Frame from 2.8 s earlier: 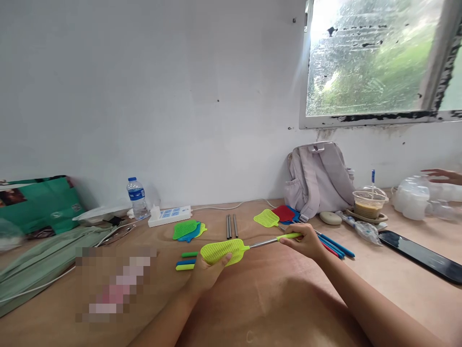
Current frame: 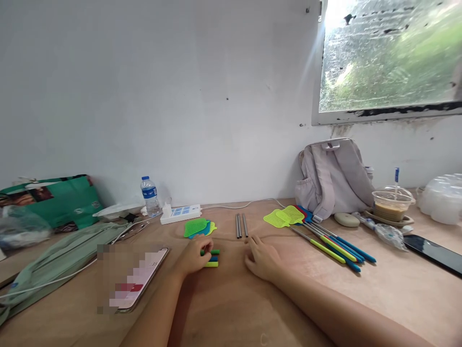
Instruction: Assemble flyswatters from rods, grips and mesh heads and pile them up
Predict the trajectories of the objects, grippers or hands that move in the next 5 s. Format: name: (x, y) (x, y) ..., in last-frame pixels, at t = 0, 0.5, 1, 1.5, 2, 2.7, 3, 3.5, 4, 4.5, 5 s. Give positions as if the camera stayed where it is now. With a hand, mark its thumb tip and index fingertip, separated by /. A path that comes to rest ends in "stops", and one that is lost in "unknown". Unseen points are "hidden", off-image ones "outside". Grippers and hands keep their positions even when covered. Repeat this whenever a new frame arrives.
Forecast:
metal rod: (245, 226) (249, 227) (252, 230) (277, 221) (283, 242) (297, 256) (303, 271) (303, 263) (294, 253) (296, 259) (280, 251)
yellow-green grip: (210, 264) (216, 262) (213, 267) (216, 268) (251, 265) (253, 260) (252, 260) (252, 259) (255, 264) (263, 268) (256, 259)
left hand: (206, 252)/(211, 255) (211, 262)/(217, 263) (206, 274)/(217, 270) (214, 271)/(216, 268) (247, 272)/(253, 268) (255, 266)/(260, 263) (249, 267)/(257, 264) (248, 266)/(255, 264) (253, 269)/(261, 263) (263, 274)/(270, 265) (256, 264)/(262, 257)
right hand: (250, 255)/(246, 243) (256, 242)/(255, 241) (257, 240)/(260, 242) (268, 228)/(268, 239) (267, 254)/(265, 257) (266, 255)/(265, 257) (269, 259)/(268, 258) (272, 253)/(270, 258) (270, 246)/(270, 255) (271, 244)/(258, 256) (276, 237)/(273, 246)

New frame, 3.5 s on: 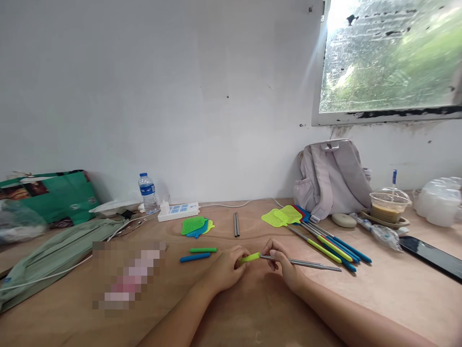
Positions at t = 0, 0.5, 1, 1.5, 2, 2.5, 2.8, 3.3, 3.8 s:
metal rod: (300, 263) (291, 253) (292, 259) (277, 250) stops
yellow-green grip: (248, 258) (252, 263) (260, 267) (252, 258) (249, 262) (257, 271) (267, 280) stops
yellow-green mesh head: (209, 226) (209, 226) (209, 226) (209, 226) (209, 226) (209, 226) (209, 226) (217, 228) (220, 218)
left hand: (245, 265)/(251, 264) (250, 268)/(258, 263) (259, 274)/(267, 264) (252, 264)/(259, 257) (251, 266)/(252, 266) (244, 251)/(245, 256) (209, 229)/(216, 223) (215, 230)/(219, 233) (219, 221)/(223, 223)
right hand: (269, 252)/(267, 258) (267, 246)/(267, 254) (268, 243)/(255, 256) (273, 237)/(270, 246) (275, 241)/(269, 243) (276, 238)/(277, 247) (275, 238)/(276, 246) (274, 239)/(275, 246) (272, 240)/(275, 246)

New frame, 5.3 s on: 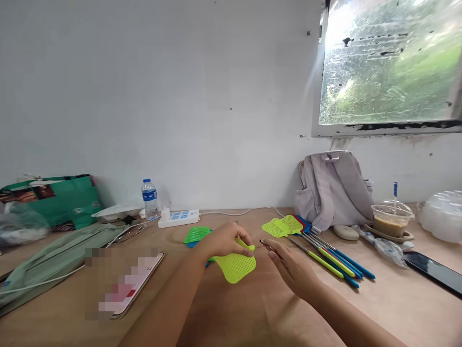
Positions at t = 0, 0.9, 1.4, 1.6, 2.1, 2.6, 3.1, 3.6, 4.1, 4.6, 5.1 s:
metal rod: (270, 249) (272, 254) (276, 257) (278, 259) (282, 261) (251, 247) (252, 251) (260, 239) hidden hidden hidden
yellow-green grip: hidden (314, 263) (321, 262) (320, 264) (316, 262) (275, 253) (273, 262) (278, 249) hidden hidden hidden
yellow-green mesh head: (235, 264) (233, 260) (234, 252) (235, 250) (235, 249) (209, 239) (207, 227) (233, 225) (289, 222) stops
left hand: (255, 258)/(252, 250) (253, 252)/(254, 250) (259, 258)/(255, 256) (261, 260)/(257, 257) (268, 260)/(270, 256) (238, 257)/(231, 248) (236, 240)/(235, 246) (240, 235)/(242, 219) (194, 241)/(196, 232) (199, 274)/(207, 262) (202, 266)/(213, 256)
right hand: (273, 254)/(262, 243) (269, 256)/(259, 250) (271, 265)/(269, 246) (273, 271)/(271, 255) (276, 269)/(277, 257) (271, 259)/(265, 252) (267, 263)/(262, 261) (275, 246)/(269, 244) (303, 234)/(301, 231) (240, 256)/(236, 247) (249, 243)/(249, 241)

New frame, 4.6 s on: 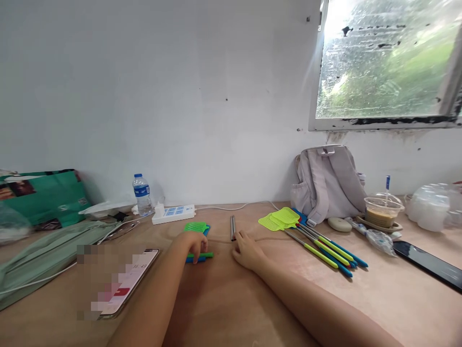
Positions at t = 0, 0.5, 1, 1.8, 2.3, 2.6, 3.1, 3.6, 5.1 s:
metal rod: (235, 227) (240, 229) (252, 215) (300, 229) (278, 226) (269, 228) (262, 234) (277, 230) (259, 240)
green grip: (201, 255) (206, 249) (212, 249) (264, 256) (267, 264) (265, 266) (264, 266) (271, 262) (310, 249)
green mesh head: (196, 227) (196, 227) (196, 227) (196, 227) (196, 227) (196, 227) (197, 226) (197, 221) (212, 228)
left hand: (196, 269)/(204, 257) (199, 261)/(210, 250) (211, 254)/(214, 250) (267, 257)/(265, 250) (272, 264)/(275, 257) (249, 270)/(256, 255) (200, 237)/(202, 226) (199, 219)/(208, 215) (240, 239)/(238, 240)
right hand: (238, 250)/(233, 241) (246, 237)/(246, 235) (256, 226)/(253, 231) (279, 234)/(276, 237) (266, 243)/(266, 250) (262, 248)/(262, 253) (261, 251)/(262, 255) (270, 247)/(265, 235) (269, 243)/(264, 236)

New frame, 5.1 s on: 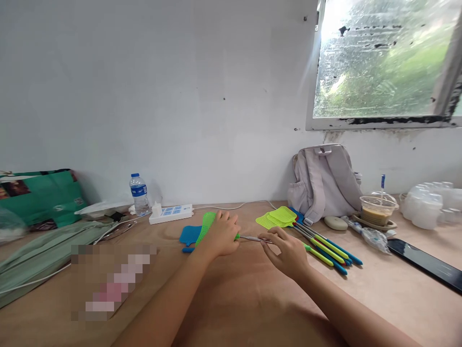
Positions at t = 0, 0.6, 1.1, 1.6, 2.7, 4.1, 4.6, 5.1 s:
metal rod: (254, 239) (259, 247) (259, 226) (300, 227) (291, 237) stops
green grip: (305, 248) (296, 257) (313, 249) (324, 243) (317, 256) stops
green mesh head: (207, 227) (209, 232) (234, 212) (280, 218) (267, 225) stops
metal rod: hidden hidden hidden (231, 229) (255, 271) (272, 227) (279, 239) (274, 238)
blue grip: (188, 250) (188, 250) (188, 250) (188, 250) (188, 250) (251, 274) (253, 276) (249, 272)
left hand: (236, 239)/(234, 240) (240, 245)/(240, 251) (237, 236)/(237, 215) (231, 242)/(232, 243) (248, 273)/(252, 257) (257, 269)/(254, 262) (261, 270)/(258, 266) (259, 278)/(259, 272)
right hand: (265, 243)/(260, 236) (263, 254)/(265, 250) (275, 235)/(262, 233) (296, 235)/(291, 237) (248, 262)/(251, 266) (266, 241)/(272, 239) (270, 252)/(275, 253) (264, 246)/(263, 243)

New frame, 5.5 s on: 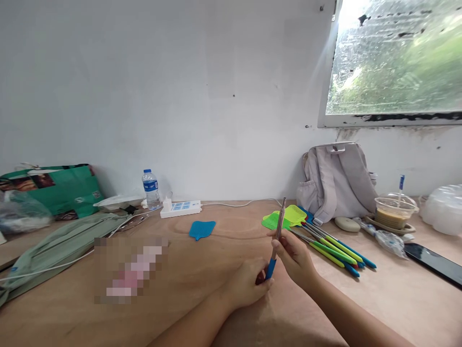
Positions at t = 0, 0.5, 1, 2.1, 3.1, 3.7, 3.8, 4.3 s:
metal rod: (279, 227) (264, 242) (265, 239) (272, 236) (256, 239) (248, 249) stops
blue grip: (271, 269) (266, 274) (266, 274) (269, 271) (266, 278) (273, 266) (273, 266) (274, 261)
blue mesh head: (202, 228) (204, 228) (211, 232) (213, 222) (215, 225) stops
left hand: (271, 282)/(270, 283) (204, 239)/(204, 230) (209, 241)/(208, 242) (226, 232)/(222, 232) (227, 235)/(224, 239) (227, 234)/(223, 242) (228, 235)/(224, 242) (231, 235)/(227, 239)
right hand: (274, 243)/(267, 240) (264, 258)/(264, 267) (263, 258)/(266, 267) (268, 247)/(264, 252) (258, 256)/(259, 261) (263, 267)/(262, 264) (263, 267)/(262, 265) (264, 261)/(258, 255)

